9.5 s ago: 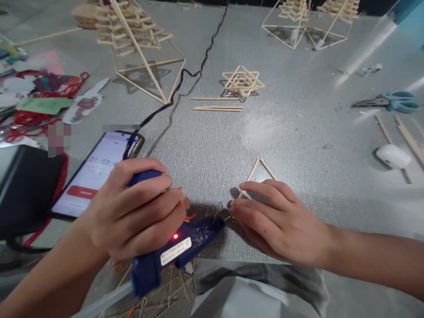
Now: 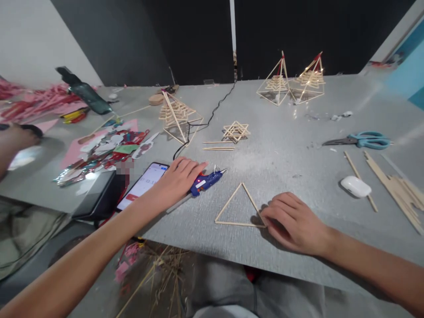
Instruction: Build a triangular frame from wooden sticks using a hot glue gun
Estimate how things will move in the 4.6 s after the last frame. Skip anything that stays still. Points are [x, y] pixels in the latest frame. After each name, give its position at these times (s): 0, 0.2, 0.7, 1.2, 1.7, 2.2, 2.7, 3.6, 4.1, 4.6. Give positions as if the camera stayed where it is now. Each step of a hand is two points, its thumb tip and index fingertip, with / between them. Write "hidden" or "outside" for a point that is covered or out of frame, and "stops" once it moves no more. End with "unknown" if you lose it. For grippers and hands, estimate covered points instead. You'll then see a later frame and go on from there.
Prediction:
left hand: [190, 176]/[206, 164] [182, 185]/[203, 172] [214, 230]/[212, 214] [216, 229]/[217, 217] [217, 229]/[218, 220] [222, 232]/[221, 212] [228, 232]/[231, 212] [212, 226]/[206, 204] [204, 233]/[214, 227] [203, 232]/[216, 227]
right hand: [268, 219]/[263, 220] [265, 222]/[261, 220] [234, 233]/[228, 230] [232, 229]/[226, 224] [231, 229]/[229, 227] [251, 194]/[244, 187] [248, 194]/[244, 187] [250, 193]/[247, 189] [251, 193]/[247, 192] [251, 194]/[247, 192]

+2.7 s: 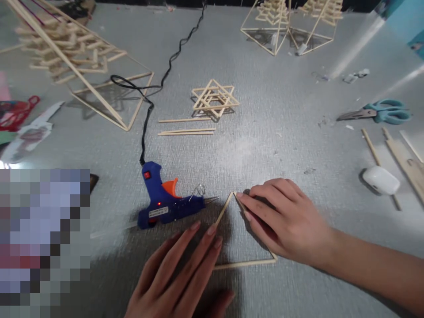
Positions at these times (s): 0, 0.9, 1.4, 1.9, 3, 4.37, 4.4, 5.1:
left hand: [221, 281]/[221, 244] [194, 275]/[175, 253] [180, 291]/[197, 279] [178, 290]/[200, 278] [171, 296]/[190, 287] [179, 287]/[198, 276] [179, 287]/[198, 276] [177, 288]/[192, 279]
right hand: [247, 214]/[238, 200] [250, 211]/[243, 203] [252, 212]/[245, 206] stops

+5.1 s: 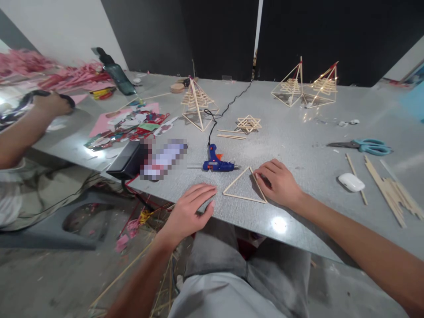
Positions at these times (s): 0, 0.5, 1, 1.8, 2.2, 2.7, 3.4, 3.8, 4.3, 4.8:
left hand: [212, 200]/[222, 193] [213, 201]/[225, 197] [214, 200]/[225, 195] [213, 200]/[225, 193] [207, 197]/[211, 189] [203, 195]/[197, 202] [214, 199]/[222, 197] [247, 202]/[251, 198] [247, 211]/[254, 205] [248, 207]/[255, 204]
right hand: [256, 176]/[254, 176] [256, 176]/[253, 177] [256, 176]/[253, 177] [256, 176]/[253, 177] [256, 176]/[253, 178] [256, 176]/[253, 177] [264, 188]/[259, 189] [271, 201]/[268, 199] stops

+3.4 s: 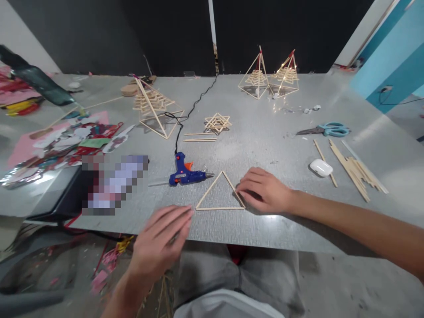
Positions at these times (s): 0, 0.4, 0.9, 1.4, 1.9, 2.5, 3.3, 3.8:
left hand: [187, 218]/[195, 214] [224, 212]/[229, 207] [227, 221]/[233, 213] [226, 217]/[234, 212] [226, 215]/[233, 213] [194, 217]/[198, 194] [194, 211]/[201, 199] [196, 210]/[202, 201]
right hand: [241, 193]/[236, 194] [249, 205]/[247, 204] [247, 204]/[248, 204] [247, 205]/[247, 203] [248, 205]/[245, 202] [250, 215]/[235, 205] stops

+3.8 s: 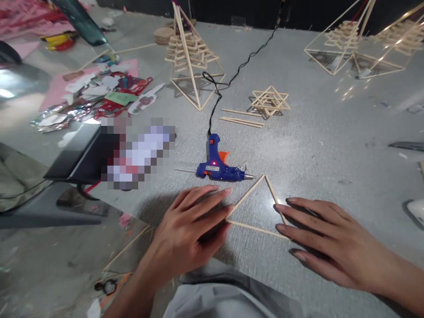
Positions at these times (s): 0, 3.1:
left hand: [225, 220]/[234, 211] [277, 302]/[280, 289]
right hand: [298, 250]/[277, 229] [329, 218]/[316, 219]

